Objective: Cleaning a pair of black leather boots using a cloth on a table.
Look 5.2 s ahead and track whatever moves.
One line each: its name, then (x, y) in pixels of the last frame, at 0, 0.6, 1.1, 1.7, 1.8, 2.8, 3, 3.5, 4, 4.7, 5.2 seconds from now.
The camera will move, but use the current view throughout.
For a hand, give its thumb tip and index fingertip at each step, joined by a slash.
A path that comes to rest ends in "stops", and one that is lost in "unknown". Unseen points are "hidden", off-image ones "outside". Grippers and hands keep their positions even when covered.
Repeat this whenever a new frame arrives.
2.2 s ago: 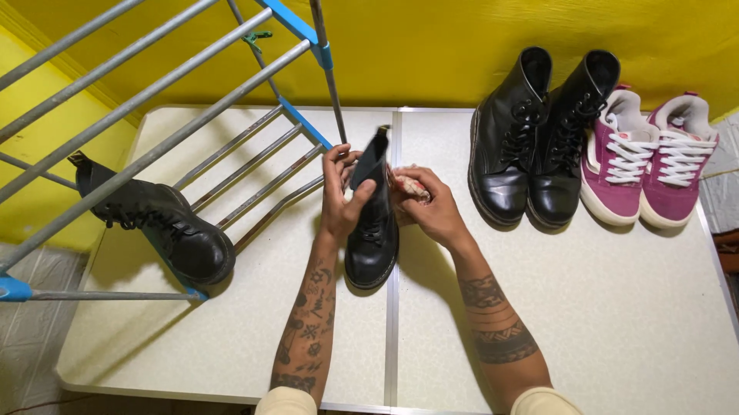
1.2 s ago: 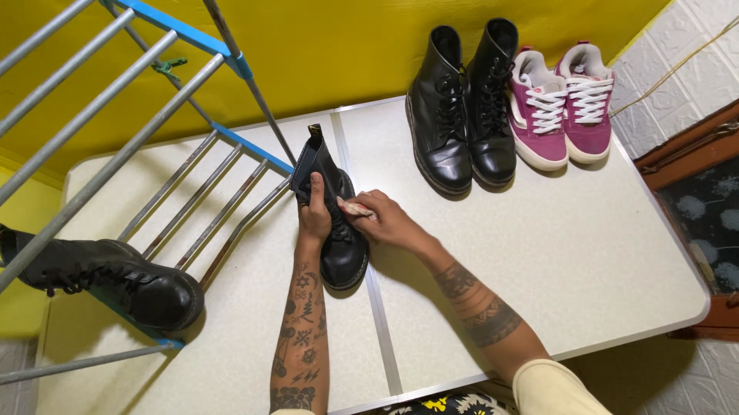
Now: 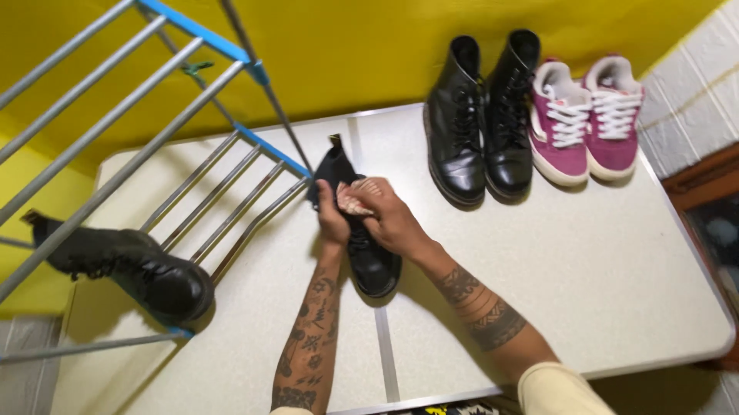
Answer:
black leather lace-up boot: (359, 225) (354, 222) (345, 218) (349, 219) (348, 219) (353, 222) (350, 222) (350, 222) (340, 215) (354, 215) (359, 222)
red and white patterned cloth: (357, 197) (361, 197) (372, 220) (373, 222) (375, 223) (360, 195) (352, 201) (352, 188) (359, 200) (364, 188) (369, 200)
left hand: (318, 184)/(352, 182) (321, 182)/(349, 194) (316, 182)/(340, 176) (313, 182)/(329, 173) (313, 182)/(324, 175) (320, 183)/(350, 195) (314, 185)/(328, 176) (317, 181)/(345, 173) (303, 183)/(322, 200) (317, 177)/(341, 173) (350, 193)/(354, 186)
right hand: (367, 213)/(349, 189) (364, 212)/(350, 189) (368, 231)/(359, 219) (370, 235)/(366, 227) (373, 232)/(367, 223) (362, 206)/(350, 183) (357, 215)/(344, 193) (349, 199)/(340, 179) (361, 213)/(349, 195) (372, 205)/(355, 178) (372, 210)/(362, 195)

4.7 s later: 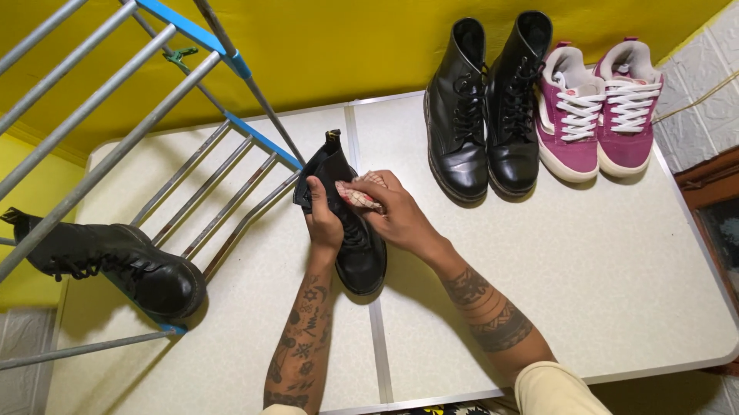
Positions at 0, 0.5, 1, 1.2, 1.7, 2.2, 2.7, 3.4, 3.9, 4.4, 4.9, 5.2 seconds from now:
red and white patterned cloth: (359, 193) (366, 204) (356, 203) (364, 203) (365, 205) (352, 198) (353, 197) (353, 202) (358, 203) (374, 214) (359, 214) (359, 207)
left hand: (309, 180)/(336, 174) (345, 195)/(351, 186) (323, 192)/(350, 198) (328, 191)/(355, 196) (327, 190)/(351, 190) (318, 193)/(347, 187) (324, 190)/(354, 192) (319, 194)/(350, 199) (325, 193)/(351, 196) (329, 193)/(353, 193) (322, 195)/(347, 206) (322, 197)/(349, 214)
right hand: (368, 211)/(349, 182) (369, 215)/(358, 199) (363, 216)/(351, 198) (371, 216)/(358, 198) (373, 219)/(360, 199) (354, 214)/(344, 191) (355, 213)/(341, 189) (352, 215)/(340, 193) (358, 217)/(343, 191) (375, 225)/(370, 212) (364, 225)/(350, 206) (358, 218)/(347, 197)

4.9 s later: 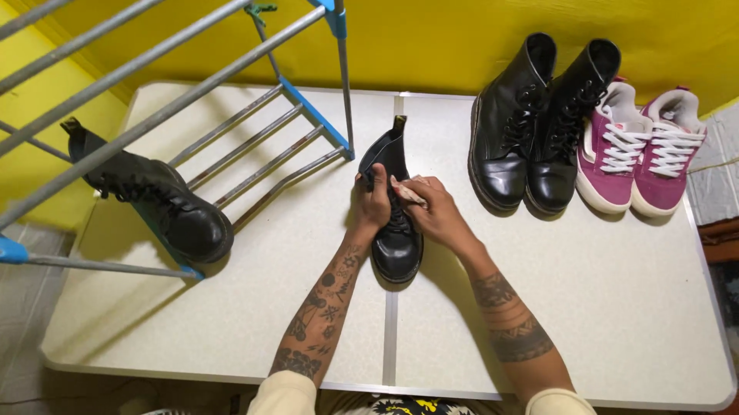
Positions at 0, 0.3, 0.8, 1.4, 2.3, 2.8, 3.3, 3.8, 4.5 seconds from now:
black leather lace-up boot: (393, 207) (393, 208) (395, 205) (391, 205) (395, 207) (389, 203) (392, 204) (396, 206) (410, 202)
red and white patterned cloth: (406, 193) (411, 185) (417, 200) (414, 203) (412, 185) (410, 195) (407, 191) (407, 167) (475, 162)
left hand: (378, 165)/(392, 184) (380, 167)/(394, 192) (385, 166)/(391, 191) (379, 165)/(382, 196) (382, 167)/(396, 190) (376, 164)/(384, 181) (378, 164)/(391, 187) (368, 154)/(394, 156) (411, 163)/(415, 165)
right hand: (409, 204)/(399, 183) (407, 195)/(401, 173) (415, 210)/(411, 196) (424, 218)/(407, 194) (414, 199)/(401, 174) (419, 206)/(402, 189) (408, 208)/(397, 187) (406, 183)/(398, 156) (472, 162)/(475, 144)

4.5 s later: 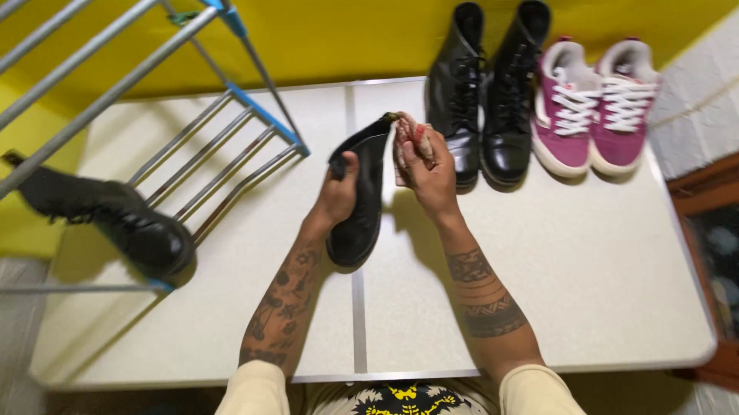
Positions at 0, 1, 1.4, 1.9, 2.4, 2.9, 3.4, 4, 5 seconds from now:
black leather lace-up boot: (361, 194) (374, 184) (378, 187) (379, 175) (379, 171) (392, 176) (390, 180) (381, 168) (369, 177)
red and white patterned cloth: (410, 144) (419, 158) (428, 140) (411, 156) (407, 150) (423, 135) (418, 149) (396, 180) (396, 192)
left hand: (351, 155)/(363, 157) (380, 139)/(375, 135) (380, 149)/(380, 148) (384, 146)/(373, 138) (378, 139)/(370, 139) (394, 145)/(386, 144) (391, 166)/(362, 132) (401, 228)/(354, 175) (367, 253)/(336, 194)
right hand: (407, 144)/(406, 126) (409, 154)/(407, 145) (426, 138)/(426, 111) (404, 152)/(403, 137) (408, 163)/(402, 139) (415, 141)/(420, 116) (410, 155)/(414, 134) (395, 195)/(393, 177) (394, 203)/(387, 182)

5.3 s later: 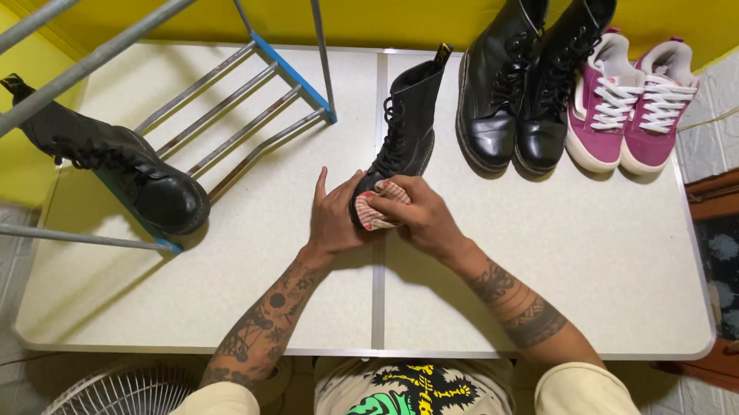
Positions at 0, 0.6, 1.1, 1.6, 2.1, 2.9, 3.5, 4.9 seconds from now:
black leather lace-up boot: (402, 141) (384, 137) (385, 151) (388, 141) (388, 149) (393, 151) (425, 134) (402, 171)
red and white patterned cloth: (379, 206) (397, 196) (424, 160) (371, 207) (426, 150) (428, 158) (447, 137) (433, 185)
left hand: (391, 233)/(364, 175) (374, 217)/(353, 174) (380, 230)/(356, 181) (378, 233)/(358, 183) (381, 229)/(360, 182) (381, 232)/(361, 181) (398, 194)/(370, 151) (390, 248)/(363, 198)
right hand: (392, 212)/(373, 197) (396, 207)/(391, 194) (431, 168)/(418, 153) (381, 210)/(362, 205) (434, 159)/(417, 143) (435, 166)/(420, 149) (459, 152)/(441, 128) (442, 199)/(422, 178)

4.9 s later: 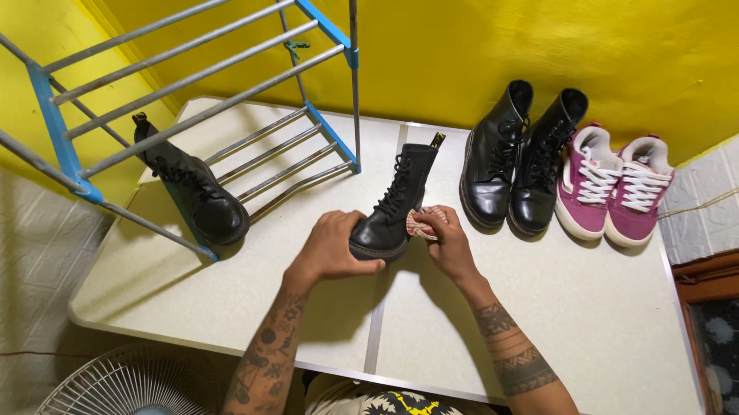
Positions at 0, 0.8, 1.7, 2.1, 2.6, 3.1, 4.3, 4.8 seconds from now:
black leather lace-up boot: (397, 205) (393, 202) (389, 193) (394, 187) (389, 164) stops
red and white patterned cloth: (425, 224) (422, 210) (399, 226) (428, 197) (406, 177) (422, 177) (425, 177) (418, 174)
left hand: (380, 265)/(365, 224) (380, 267)/(365, 224) (379, 259)/(360, 223) (388, 245)/(367, 213) (369, 200)/(359, 177) (370, 204)/(361, 179) (365, 214)/(359, 187) (369, 207)/(360, 182)
right hand: (432, 237)/(416, 217) (431, 222)/(417, 199) (405, 238)/(391, 215) (441, 210)/(424, 191) (417, 196)/(401, 172) (429, 191)/(418, 169) stops

